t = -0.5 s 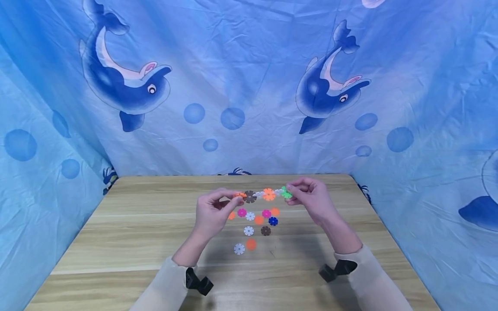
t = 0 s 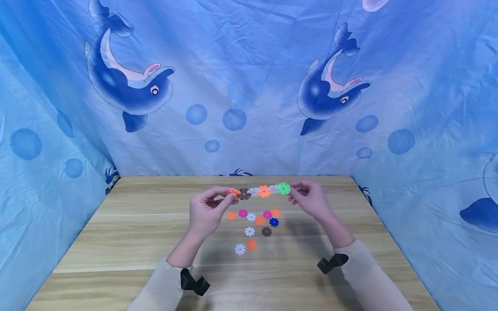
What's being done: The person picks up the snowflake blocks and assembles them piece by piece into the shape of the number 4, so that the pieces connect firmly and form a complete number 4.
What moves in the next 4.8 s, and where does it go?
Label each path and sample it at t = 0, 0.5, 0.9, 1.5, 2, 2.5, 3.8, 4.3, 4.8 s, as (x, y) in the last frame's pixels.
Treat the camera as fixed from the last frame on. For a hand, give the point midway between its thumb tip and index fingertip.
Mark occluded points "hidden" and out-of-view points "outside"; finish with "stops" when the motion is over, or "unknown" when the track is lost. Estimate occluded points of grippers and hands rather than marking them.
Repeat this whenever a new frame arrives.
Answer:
orange snowflake block: (275, 213) (275, 213) (275, 213) (279, 211) (284, 204) (287, 194) (290, 180) (290, 183) (291, 187)
right hand: (285, 190) (276, 203) (269, 211) (272, 216) (278, 207) (283, 194) (288, 182) (288, 184) (288, 187)

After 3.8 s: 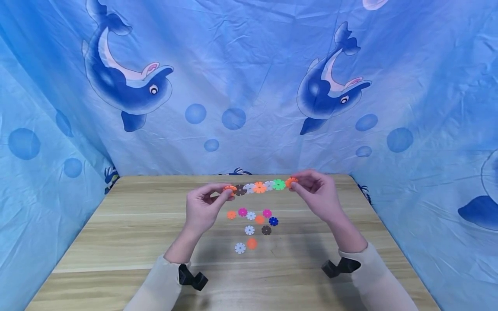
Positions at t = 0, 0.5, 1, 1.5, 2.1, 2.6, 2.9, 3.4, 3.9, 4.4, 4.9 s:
multicolored snowflake block assembly: (251, 188) (250, 190) (253, 192) (253, 191) (254, 190) (258, 188) (256, 188) (250, 182) (246, 179) (249, 181) (250, 181)
orange snowflake block: (290, 182) (291, 184) (292, 187) (291, 187) (292, 184) (292, 172) (288, 170) (281, 160) (274, 155) (280, 159) (281, 159)
left hand: (225, 190) (226, 192) (228, 194) (228, 194) (231, 192) (238, 196) (237, 199) (232, 196) stops
right hand: (288, 182) (288, 185) (288, 187) (288, 189) (289, 188) (289, 173) (285, 171) (284, 183) (274, 210) (269, 221) (269, 227)

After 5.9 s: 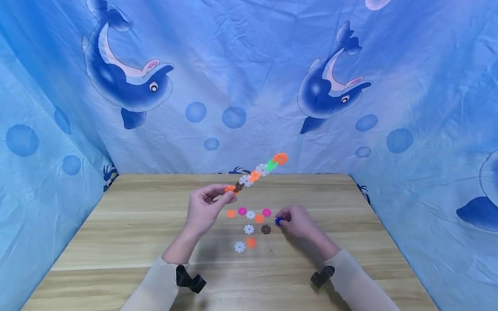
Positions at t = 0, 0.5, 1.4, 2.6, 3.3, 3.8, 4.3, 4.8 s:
multicolored snowflake block assembly: (248, 180) (253, 182) (269, 191) (271, 198) (254, 174) stops
orange snowflake block: (280, 159) (287, 162) (305, 176) (309, 185) (283, 148) stops
blue snowflake block: (279, 221) (270, 203) (266, 202) (266, 210) (250, 188) stops
left hand: (228, 192) (233, 194) (248, 201) (252, 207) (236, 190) stops
right hand: (274, 222) (266, 203) (262, 200) (260, 204) (264, 207) (262, 224) (259, 231) (259, 234)

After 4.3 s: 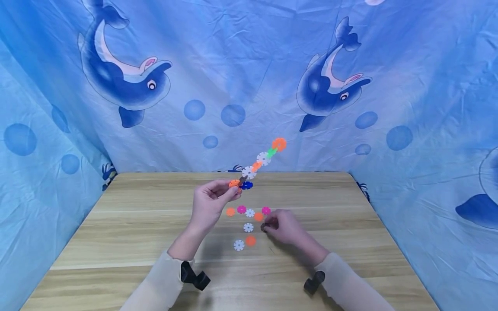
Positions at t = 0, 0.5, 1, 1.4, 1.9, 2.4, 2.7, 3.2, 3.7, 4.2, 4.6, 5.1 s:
multicolored snowflake block assembly: (251, 171) (251, 172) (252, 172) (253, 172) (253, 173) (256, 175) (261, 178) (265, 182) (269, 186) (266, 184) (263, 183) (255, 176)
orange snowflake block: (279, 144) (280, 145) (281, 146) (281, 147) (283, 147) (287, 150) (291, 154) (298, 161) (303, 166) (300, 163) (299, 161) (288, 152)
blue snowflake block: (247, 185) (247, 185) (248, 187) (249, 186) (250, 186) (252, 189) (256, 191) (260, 195) (264, 199) (261, 196) (259, 196) (251, 190)
brown snowflake block: (265, 227) (265, 226) (268, 223) (271, 215) (267, 201) (265, 188) (266, 190) (271, 195) (274, 199) (270, 196) (269, 195) (262, 190)
left hand: (233, 187) (233, 187) (234, 188) (235, 188) (235, 188) (238, 190) (242, 193) (247, 195) (250, 198) (248, 197) (246, 195) (237, 191)
right hand: (259, 229) (258, 232) (264, 227) (266, 217) (261, 201) (263, 188) (262, 190) (265, 195) (268, 199) (265, 197) (264, 195) (267, 189)

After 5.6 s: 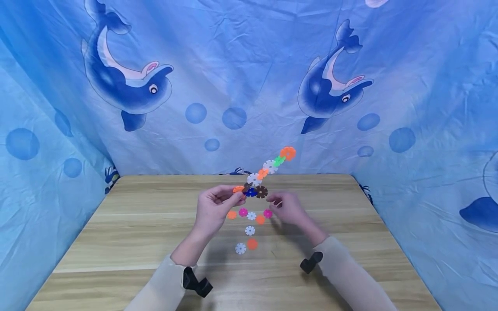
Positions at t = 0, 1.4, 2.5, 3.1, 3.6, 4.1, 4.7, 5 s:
multicolored snowflake block assembly: (255, 178) (252, 178) (255, 179) (257, 185) (260, 190) (261, 189) (255, 181) (255, 179)
orange snowflake block: (288, 154) (283, 154) (286, 155) (290, 165) (294, 173) (296, 171) (287, 159) (286, 156)
pink snowflake block: (268, 213) (273, 213) (273, 196) (273, 197) (272, 202) (273, 200) (269, 193) (268, 193)
right hand: (264, 206) (265, 217) (269, 194) (270, 194) (266, 195) (267, 195) (268, 203) (269, 209)

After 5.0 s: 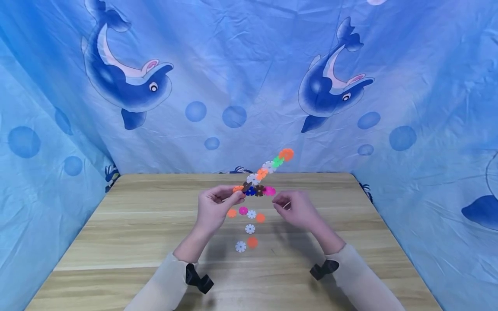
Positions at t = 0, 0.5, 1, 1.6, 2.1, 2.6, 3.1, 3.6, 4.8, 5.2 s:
multicolored snowflake block assembly: (255, 178) (254, 177) (254, 176) (253, 177) (253, 175) (251, 174) (249, 170) (251, 174) stops
orange snowflake block: (286, 155) (282, 152) (282, 150) (282, 151) (282, 150) (280, 148) (278, 143) (279, 148) (284, 156) (282, 151)
orange snowflake block: (261, 218) (261, 218) (261, 218) (263, 222) (271, 215) (275, 196) (277, 187) stops
right hand: (269, 207) (265, 212) (255, 220) (256, 225) (266, 217) (271, 195) (274, 185) (270, 187) (271, 191) (272, 186)

